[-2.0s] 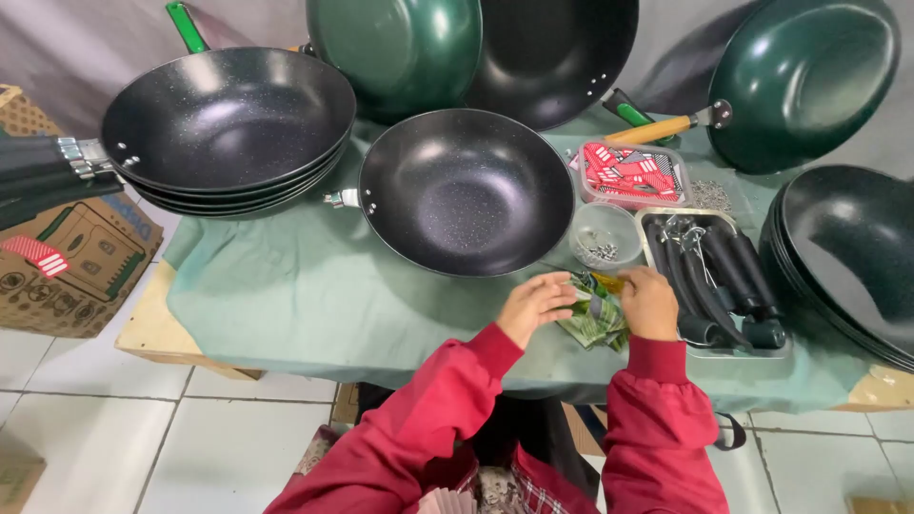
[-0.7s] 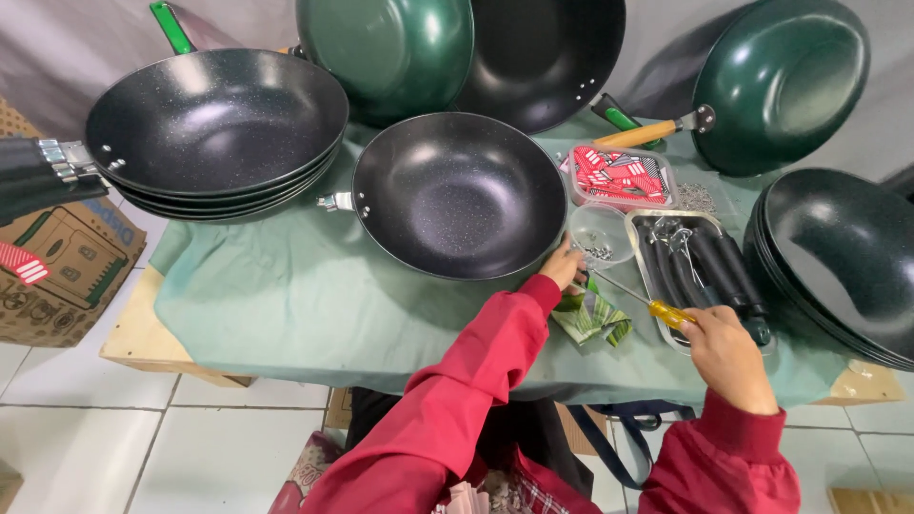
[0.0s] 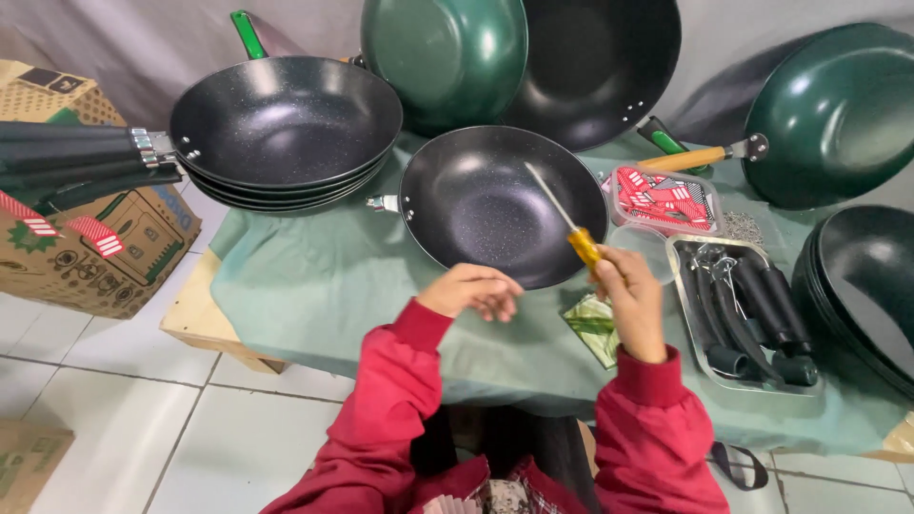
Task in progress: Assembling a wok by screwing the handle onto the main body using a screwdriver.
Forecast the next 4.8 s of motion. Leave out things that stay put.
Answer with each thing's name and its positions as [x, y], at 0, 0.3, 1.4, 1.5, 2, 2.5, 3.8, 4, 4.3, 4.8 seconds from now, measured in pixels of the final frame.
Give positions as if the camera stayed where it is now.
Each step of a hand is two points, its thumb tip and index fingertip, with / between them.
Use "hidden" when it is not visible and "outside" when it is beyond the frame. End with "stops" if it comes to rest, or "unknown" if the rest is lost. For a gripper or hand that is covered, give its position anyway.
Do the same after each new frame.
black speckled wok with bare metal handle bracket: [503, 207] [503, 207] [544, 167] [551, 167] [551, 167] [563, 173] [574, 162] [578, 162] [574, 159] [569, 156]
yellow-handled screwdriver: [574, 233] [502, 216] [543, 215] [547, 206] [529, 188] [517, 192] [539, 186] [552, 179] [535, 176] [520, 177]
left hand: [504, 283]/[519, 287] [414, 223]/[403, 234] [457, 224]/[448, 208] [460, 222]/[452, 207] [459, 224]/[454, 210] [459, 224]/[454, 221] [463, 207]/[463, 212] [465, 204]/[465, 209] [464, 206]/[463, 212] [460, 208]/[459, 215]
right hand: [602, 262]/[596, 251] [528, 240]/[523, 231] [578, 227]/[580, 216] [586, 214]/[589, 204] [578, 178]/[584, 173] [570, 189]/[576, 185] [599, 166]/[602, 168] [613, 159]/[617, 162] [594, 159]/[599, 162] [578, 162]/[584, 166]

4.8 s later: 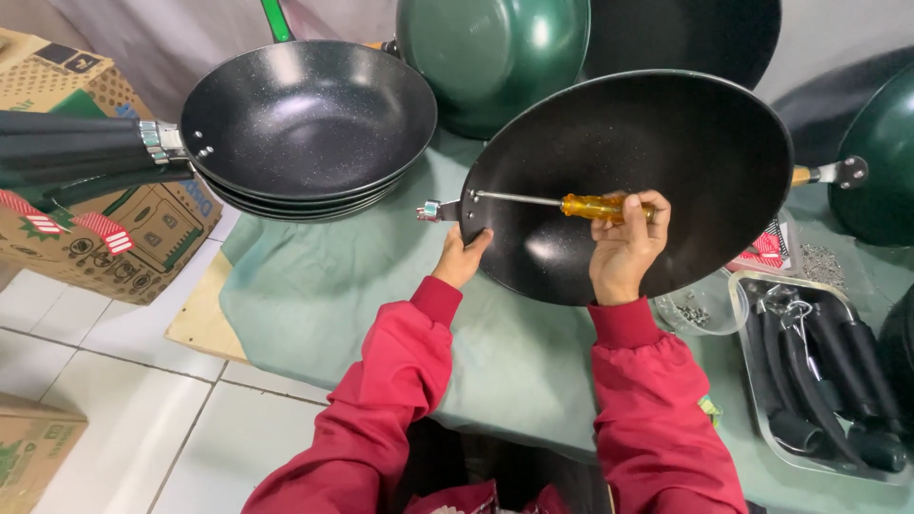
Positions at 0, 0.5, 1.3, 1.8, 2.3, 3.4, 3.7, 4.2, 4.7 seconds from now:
right hand: [637, 194]/[643, 198] [629, 195]/[636, 199] [599, 228]/[601, 205] [601, 238]/[600, 204] [607, 228]/[614, 189] [617, 231]/[618, 200] [616, 234]/[619, 201] [614, 238]/[615, 206] [618, 230]/[620, 201]

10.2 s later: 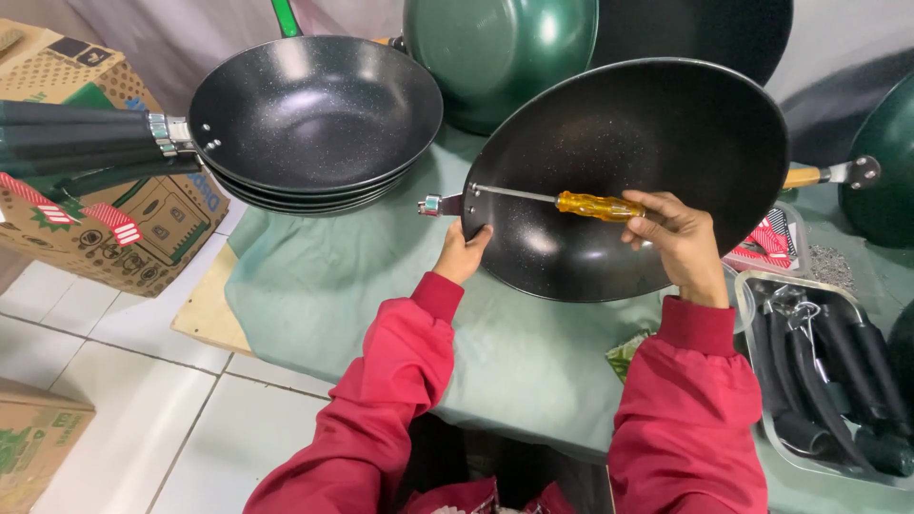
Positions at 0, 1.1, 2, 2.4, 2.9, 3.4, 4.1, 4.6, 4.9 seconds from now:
right hand: [629, 218]/[630, 191] [635, 214]/[632, 195] [636, 212]/[638, 186] [634, 215]/[638, 187] [636, 210]/[636, 189] [640, 208]/[639, 187] [632, 213]/[633, 188] [633, 214]/[635, 188] [641, 204]/[634, 194]

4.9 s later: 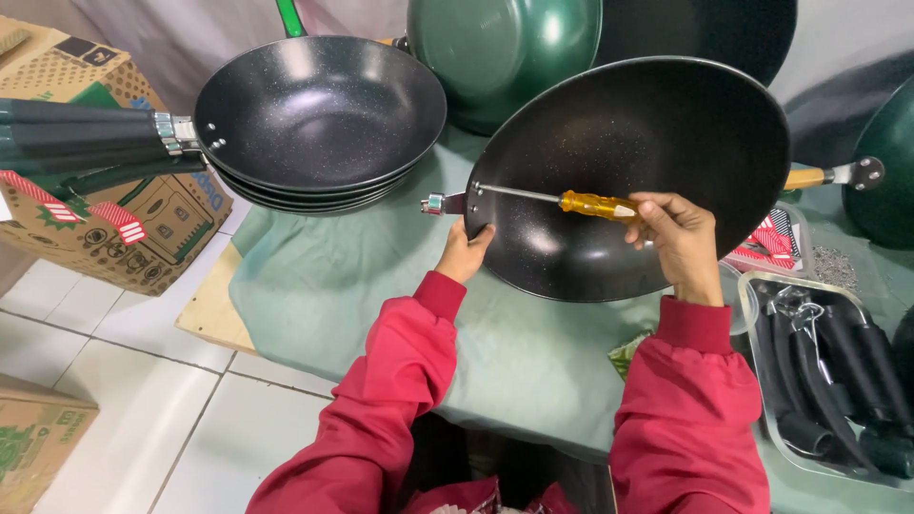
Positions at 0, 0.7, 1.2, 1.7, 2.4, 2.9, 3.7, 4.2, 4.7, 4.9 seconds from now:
right hand: [643, 204]/[636, 195] [638, 212]/[639, 187] [638, 212]/[638, 187] [637, 211]/[639, 185] [643, 203]/[638, 189] [645, 201]/[637, 191] [631, 210]/[628, 188] [658, 191]/[646, 184] [645, 194]/[635, 188] [642, 193]/[634, 186]

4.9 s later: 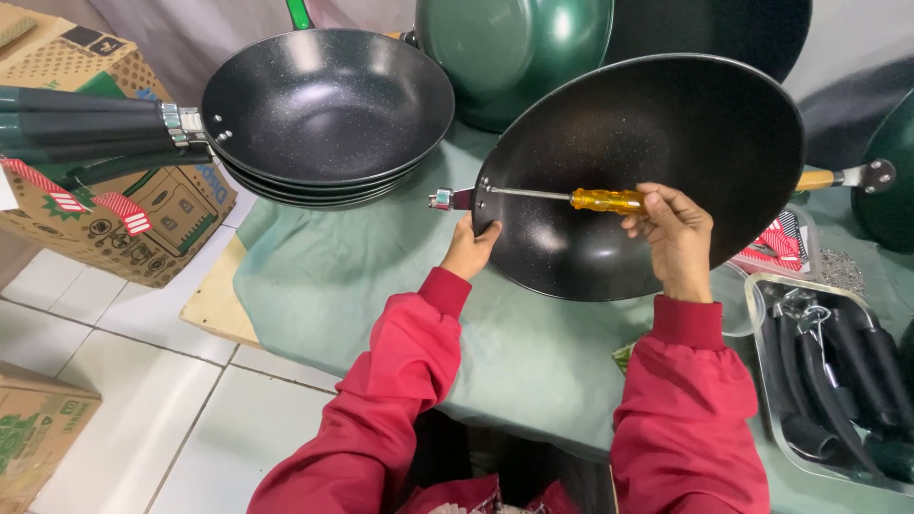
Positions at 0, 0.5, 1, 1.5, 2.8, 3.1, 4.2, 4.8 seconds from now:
right hand: [650, 193]/[642, 185] [639, 203]/[642, 183] [629, 228]/[632, 196] [636, 224]/[637, 192] [642, 212]/[637, 193] [647, 211]/[640, 196] [638, 215]/[638, 196] [650, 210]/[643, 198]

